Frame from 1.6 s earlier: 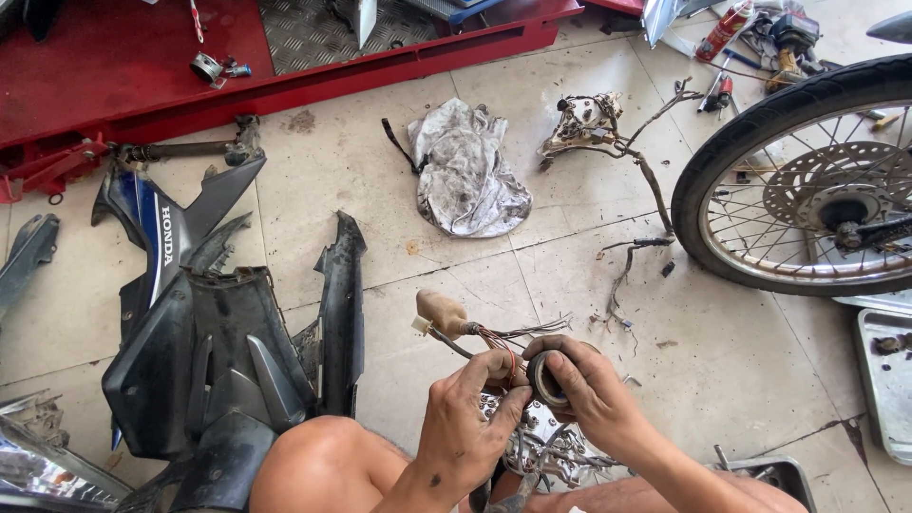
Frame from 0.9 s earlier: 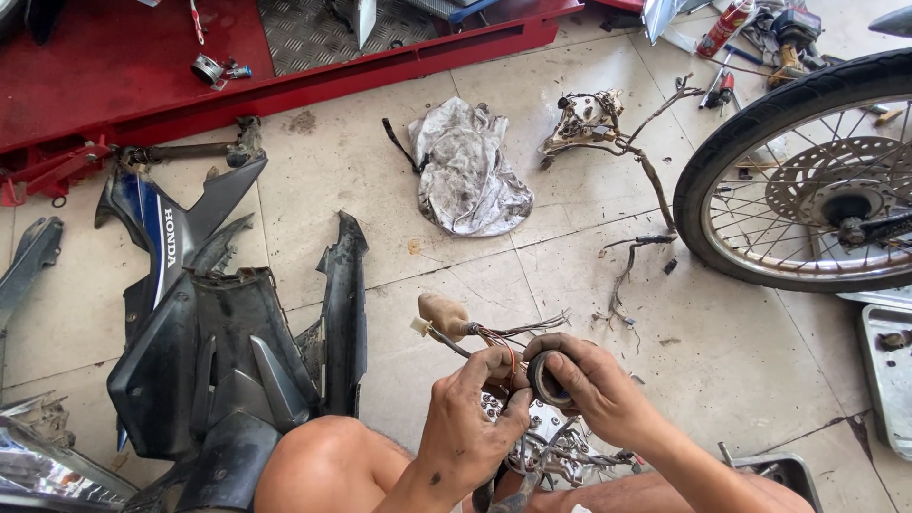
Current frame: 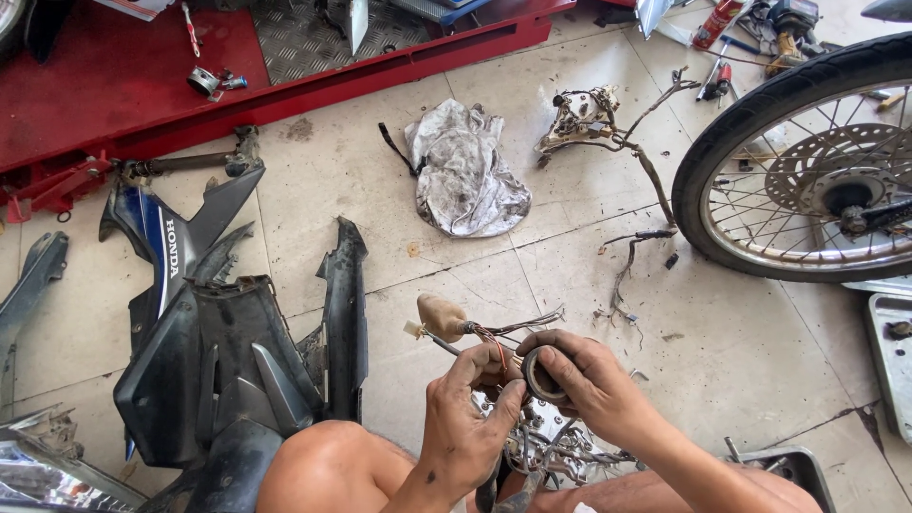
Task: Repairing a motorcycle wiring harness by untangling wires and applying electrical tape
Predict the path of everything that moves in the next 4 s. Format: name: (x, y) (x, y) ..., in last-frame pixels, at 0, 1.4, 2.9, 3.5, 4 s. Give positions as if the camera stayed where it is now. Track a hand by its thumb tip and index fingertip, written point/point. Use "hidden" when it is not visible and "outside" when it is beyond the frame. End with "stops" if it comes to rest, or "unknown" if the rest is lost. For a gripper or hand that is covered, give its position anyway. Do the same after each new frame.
black electrical tape roll: (546, 375) (540, 368) (520, 352) (501, 357) (499, 362)
wiring harness with coloured wires and connectors: (500, 368) (502, 372) (510, 384) stops
left hand: (520, 391)/(515, 362) (502, 389)/(515, 352) (516, 390)/(513, 357) (516, 380)/(500, 385) (517, 385)/(510, 382)
right hand: (544, 352)/(521, 353) (531, 411)/(529, 344) (534, 379)/(523, 363) (525, 396)/(517, 371) (520, 396)/(517, 368)

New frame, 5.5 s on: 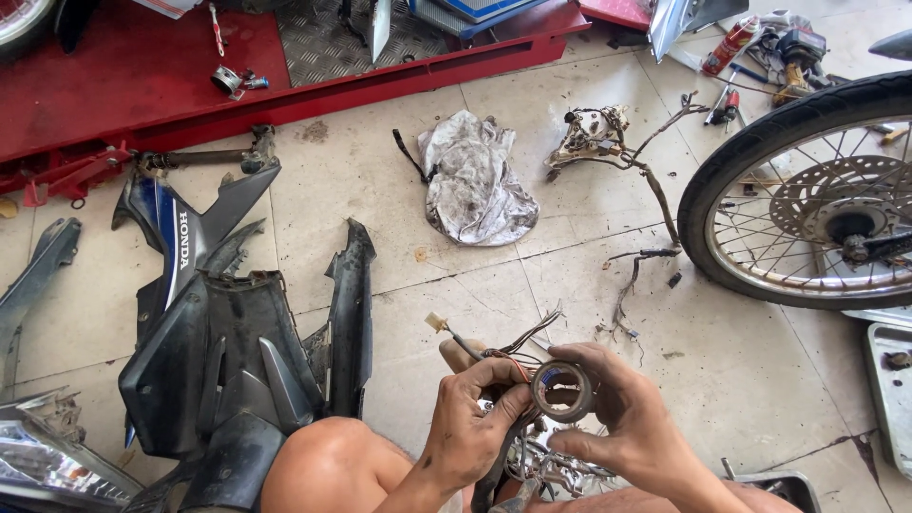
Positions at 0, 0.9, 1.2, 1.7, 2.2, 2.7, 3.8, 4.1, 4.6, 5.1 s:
black electrical tape roll: (561, 390) (547, 352) (541, 352) (525, 374) (507, 400) (511, 396) (560, 379) (567, 385) (558, 372) (542, 359)
left hand: (533, 395)/(534, 389) (530, 396)/(541, 348) (535, 391)/(538, 358) (531, 407)/(516, 396) (542, 430)/(510, 417) (535, 410)/(506, 417) (534, 393)/(539, 371) (535, 400)/(533, 378) (527, 386)/(529, 363) (526, 389)/(537, 352)
right hand: (551, 441)/(549, 354) (560, 391)/(564, 327) (539, 405)/(546, 327) (541, 414)/(535, 353) (539, 400)/(530, 368) (542, 397)/(541, 366) (550, 373)/(547, 352) (552, 383)/(548, 357) (558, 414)/(554, 341) (557, 385)/(559, 343)

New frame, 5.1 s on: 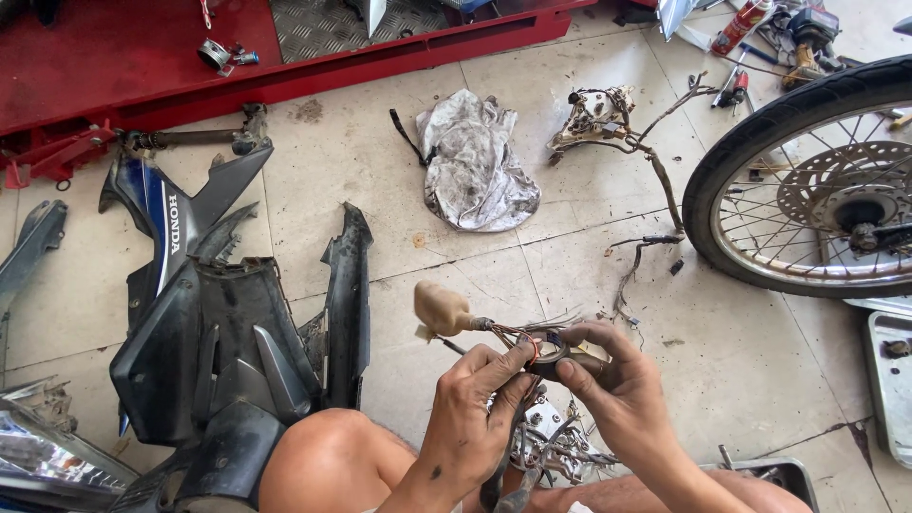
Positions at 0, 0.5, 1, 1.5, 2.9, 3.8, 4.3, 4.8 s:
black electrical tape roll: (544, 352) (532, 353) (517, 363) (522, 372) (567, 369) (535, 353) (518, 384) (547, 379)
wiring harness with coloured wires and connectors: (524, 370) (524, 384) (532, 388) (544, 383) (533, 389) (526, 392) stops
left hand: (528, 384)/(540, 346) (524, 385)/(527, 363) (525, 384)/(514, 365) (534, 390)/(526, 372) (544, 396)/(539, 365) (520, 385)/(513, 355) (556, 407)/(524, 390) (519, 374)/(544, 361)
right hand: (559, 379)/(562, 336) (539, 395)/(547, 333) (541, 381)/(535, 358) (548, 379)/(553, 362) (548, 370)/(542, 327) (538, 396)/(558, 336) (541, 387)/(539, 362) (549, 384)/(553, 351)

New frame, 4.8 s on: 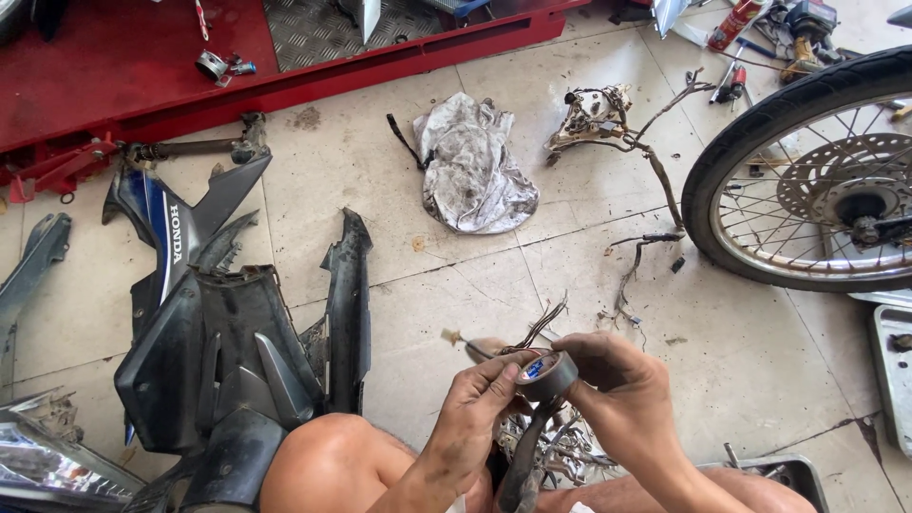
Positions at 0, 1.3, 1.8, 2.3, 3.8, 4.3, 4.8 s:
black electrical tape roll: (547, 376) (567, 388) (577, 368) (586, 349) (562, 374) (583, 367) (607, 358)
wiring harness with coloured wires and connectors: (530, 396) (524, 387) (507, 365) (493, 358) (514, 364) (526, 382) (535, 383)
left hand: (519, 372)/(545, 359) (540, 394)/(536, 390) (524, 346)/(526, 351) (485, 337)/(486, 332) (528, 384)/(515, 334) (532, 407)/(533, 350) (532, 413)/(532, 353)
right hand: (550, 382)/(553, 348) (527, 429)/(550, 401) (488, 467)/(513, 478) (561, 354)/(562, 361) (524, 392)/(518, 384) (555, 401)/(537, 379) (570, 396)/(551, 373)

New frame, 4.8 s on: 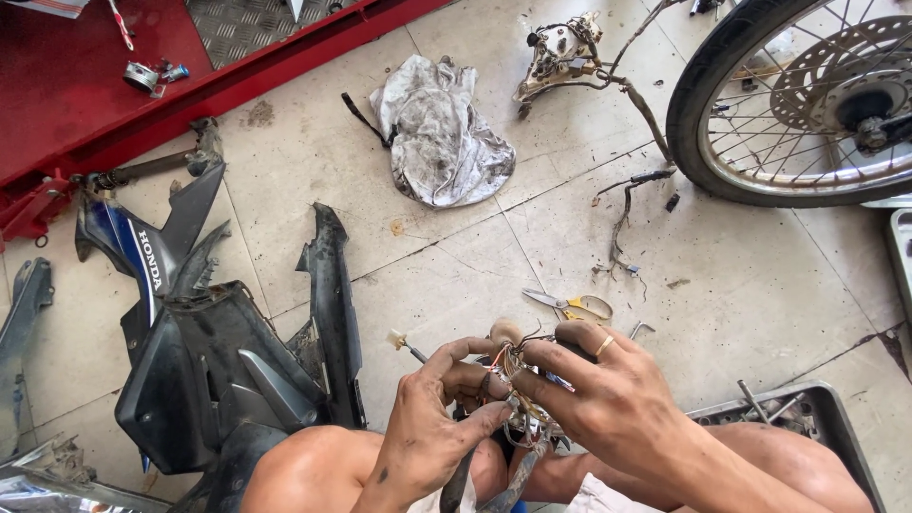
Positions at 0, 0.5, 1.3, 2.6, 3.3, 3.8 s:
black electrical tape roll: (573, 349) (573, 352) hidden (593, 348) (597, 376) hidden
wiring harness with coloured wires and connectors: (502, 385) (504, 387) (507, 398) (483, 384) stops
left hand: (504, 414)/(498, 349) (505, 414)/(497, 349) (506, 414)/(517, 401) (458, 365)/(488, 362) (470, 377)/(474, 384) (467, 371)/(478, 386)
right hand: (538, 396)/(514, 374) (543, 404)/(517, 373) (529, 385)/(521, 370) (558, 357)/(554, 340) (545, 378)/(551, 365) (605, 333)/(613, 321)

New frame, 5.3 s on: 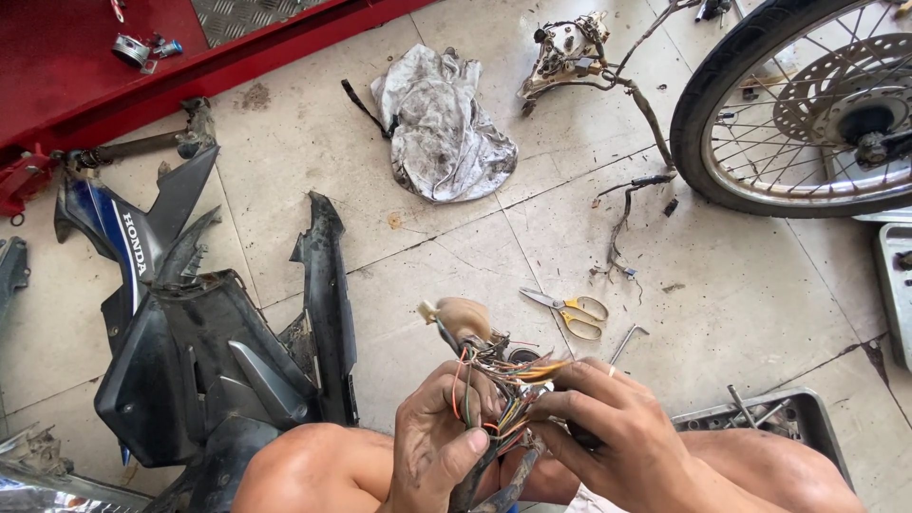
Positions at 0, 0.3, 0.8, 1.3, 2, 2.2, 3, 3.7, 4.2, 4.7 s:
wiring harness with coloured wires and connectors: (493, 398) (494, 395) (492, 390) (496, 391) (491, 389) (492, 383) (490, 382) (490, 379) (493, 376) (490, 383)
left hand: (477, 439)/(474, 430) (475, 433)/(473, 427) (482, 419)/(486, 406) (515, 436)/(510, 414) (511, 429)/(503, 410) (511, 416)/(506, 400) (501, 419)/(497, 398) (496, 407)/(485, 385) (504, 406)/(493, 390) (500, 408)/(496, 367)
right hand: (539, 435)/(529, 410) (541, 423)/(534, 405) (546, 428)/(542, 416) (539, 426)/(537, 410) (547, 389)/(540, 373) (544, 406)/(543, 390) (545, 391)/(549, 383) (538, 414)/(548, 402) (562, 375)/(560, 364) (534, 427)/(518, 402)

